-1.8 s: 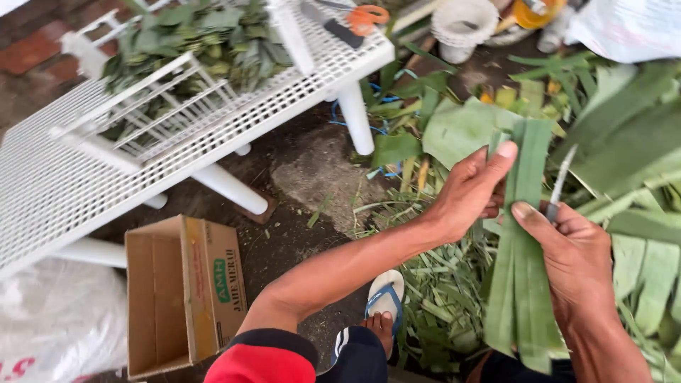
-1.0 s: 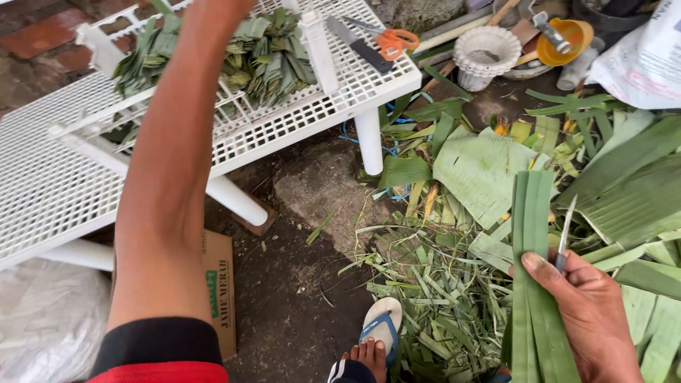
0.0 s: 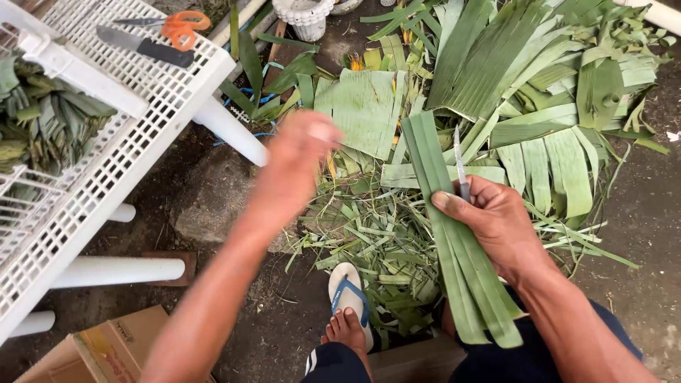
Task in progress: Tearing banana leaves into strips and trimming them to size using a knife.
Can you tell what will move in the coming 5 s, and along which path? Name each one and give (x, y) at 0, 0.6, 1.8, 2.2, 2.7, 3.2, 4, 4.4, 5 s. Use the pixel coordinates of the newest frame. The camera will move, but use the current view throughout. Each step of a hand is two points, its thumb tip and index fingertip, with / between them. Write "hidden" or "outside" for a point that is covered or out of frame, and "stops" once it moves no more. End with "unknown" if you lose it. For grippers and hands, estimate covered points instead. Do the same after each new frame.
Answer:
small black-handled knife: (463, 179) (442, 184) (447, 186) (450, 181) (456, 181) (477, 185) (532, 159) (489, 154) (511, 147)
bundle of banana leaf strips: (458, 234) (424, 226) (422, 184) (426, 181) (427, 176) (434, 195) (402, 146) (356, 135) (386, 136)
left hand: (302, 124)/(314, 122) (412, 138)/(428, 135) (422, 176)/(426, 165) (426, 178)/(431, 167) (426, 183)/(427, 179) (426, 202)/(427, 207) (333, 151)/(358, 151) (445, 172)/(451, 189) (421, 201)/(425, 189)
right hand: (433, 198)/(442, 201) (421, 202)/(431, 205) (463, 200)/(451, 191) (468, 192)/(456, 186) (455, 193)/(448, 190) (454, 200)/(454, 184) (495, 163)/(498, 164) (457, 154)/(460, 157) (473, 151)/(480, 148)

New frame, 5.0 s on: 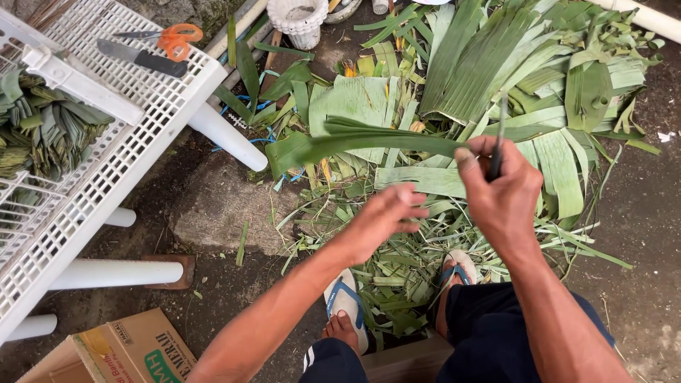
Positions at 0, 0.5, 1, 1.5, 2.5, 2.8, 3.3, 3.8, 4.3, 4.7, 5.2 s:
small black-handled knife: (497, 151) (385, 243) (415, 209) (471, 156) (464, 194) (460, 198) (465, 194) (466, 193) (469, 180) (471, 180) (462, 174)
bundle of banana leaf strips: (378, 140) (374, 176) (365, 138) (446, 152) (426, 177) (432, 179) (439, 176) (442, 168) (446, 161) stops
left hand: (411, 203)/(417, 192) (372, 151)/(382, 150) (373, 151)/(388, 151) (425, 200)/(435, 194) (424, 189)/(440, 191) (427, 191)/(444, 195) (431, 188)/(444, 199) (432, 181)/(445, 188) (432, 162)/(454, 186) (437, 167)/(454, 188) (424, 150)/(451, 180)
right hand: (462, 155)/(468, 152) (399, 222)/(390, 216) (397, 214)/(401, 199) (434, 167)/(461, 157) (468, 187)/(441, 164) (464, 193)/(437, 171) (466, 189)/(443, 167) (463, 184)/(443, 162) (467, 176)/(446, 175) (469, 177)/(458, 170) (462, 174)/(446, 153)

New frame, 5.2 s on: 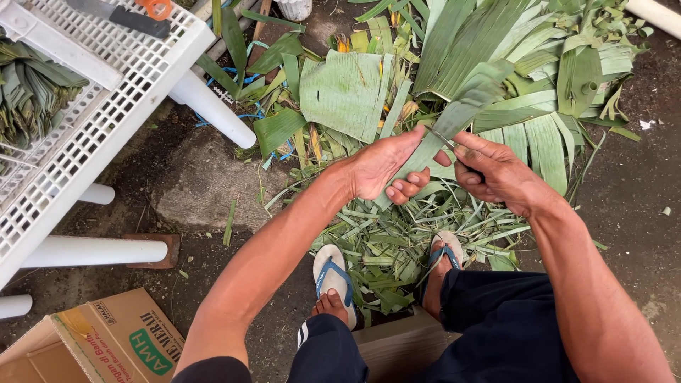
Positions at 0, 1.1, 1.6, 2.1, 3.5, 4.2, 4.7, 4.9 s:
small black-handled knife: (458, 152) (464, 162) (463, 159) (447, 145) (613, 125) (454, 143) (478, 148) (488, 143)
bundle of banana leaf strips: (442, 133) (446, 136) (442, 136) (428, 137) (610, 120) (421, 137) (446, 124) (455, 132)
short stack of banana leaf pieces: hidden hidden hidden hidden (365, 198) (386, 147) (243, 150) (25, 104)
left hand: (421, 125)/(446, 158) (432, 158)/(448, 161) (428, 147)/(450, 161) (408, 119)/(436, 165) (383, 184)/(384, 209) (359, 112)/(415, 130) (248, 136)/(263, 128) (70, 124)/(74, 100)
right hand: (457, 151)/(442, 130) (460, 157)/(451, 158) (460, 156)/(450, 156) (454, 160)/(431, 131) (598, 124)/(593, 139) (429, 153)/(449, 165) (442, 147)/(463, 156) (456, 148)/(477, 159)

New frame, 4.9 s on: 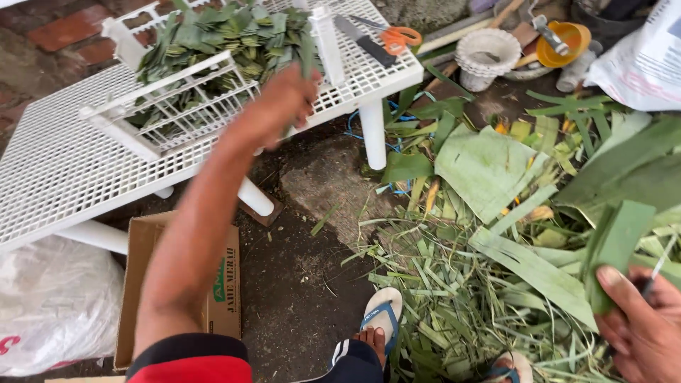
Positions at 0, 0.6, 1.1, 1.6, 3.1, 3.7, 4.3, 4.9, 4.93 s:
small black-handled knife: (649, 285) (600, 271) (582, 265) (624, 308) outside outside outside (658, 321) (659, 321)
bundle of banana leaf strips: (612, 255) (568, 246) (549, 241) (598, 270) (652, 257) (664, 263) outside (639, 242) (639, 243)
right hand: (605, 271)/(626, 294) (561, 266)/(562, 275) (545, 263)/(549, 272) (584, 288)/(584, 297) (653, 322)/(650, 314) outside/(671, 313) outside/(680, 309) (627, 299)/(637, 301) (627, 298)/(636, 301)

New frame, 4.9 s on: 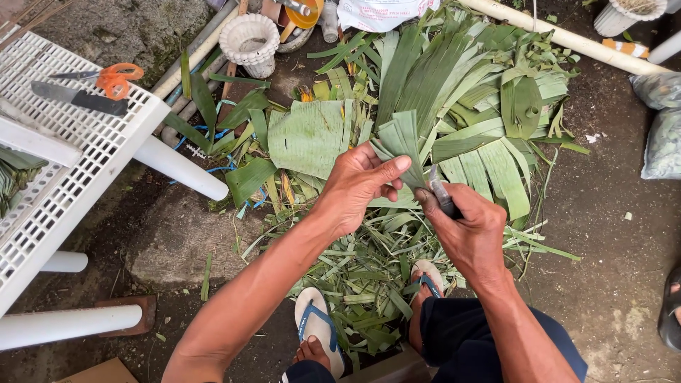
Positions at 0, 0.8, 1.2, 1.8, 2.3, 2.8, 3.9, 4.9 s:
small black-handled knife: (444, 199) (475, 184) (474, 182) (469, 179) (467, 178) (469, 178) (469, 184) (470, 172)
bundle of banana leaf strips: (402, 151) (424, 185) (424, 185) (412, 186) (432, 185) (436, 187) (438, 186) (442, 176)
loose banana leaf offcuts: hidden hidden hidden hidden (385, 178) (383, 183) (381, 184) (362, 184)
left hand: (406, 165)/(401, 162) (412, 182)/(412, 177) (419, 188)/(419, 182) (407, 183)/(406, 179) (394, 180)/(392, 177) (392, 182)/(388, 181) (390, 181)/(384, 190) (370, 181)/(365, 190)
right hand: (421, 195)/(426, 194) (442, 180)/(450, 191) (439, 176)/(448, 190) (439, 172)/(443, 184) (436, 174)/(443, 183) (440, 175)/(445, 182) (441, 178)/(441, 178) (448, 163)/(449, 165)

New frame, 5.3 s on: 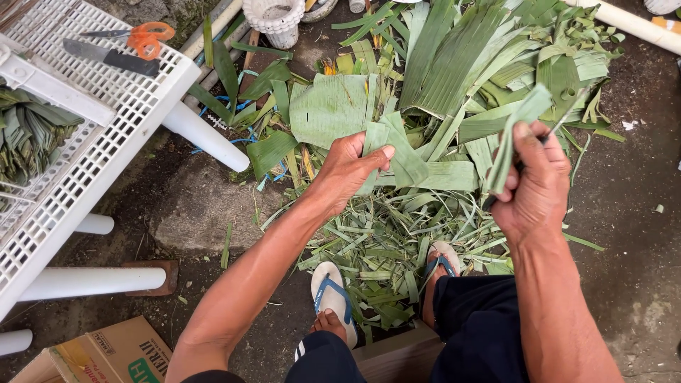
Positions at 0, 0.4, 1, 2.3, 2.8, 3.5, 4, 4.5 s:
small black-handled knife: (541, 141) (480, 153) (478, 155) (465, 161) (459, 173) (450, 181) (423, 186) (123, 99)
bundle of banana leaf strips: (513, 138) (442, 161) (441, 164) hidden outside hidden hidden hidden
left hand: (393, 151)/(379, 165) (396, 157)/(391, 165) (414, 165)/(408, 155) outside outside (326, 306)/(319, 304) (130, 135)/(134, 123) (133, 148)/(131, 133)
right hand: (516, 129)/(526, 138) (450, 150)/(453, 151) (447, 152)/(450, 153) (457, 167)/(438, 157) (455, 176)/(439, 176) (457, 173)/(429, 174) (427, 188)/(414, 175) (123, 96)/(137, 81)

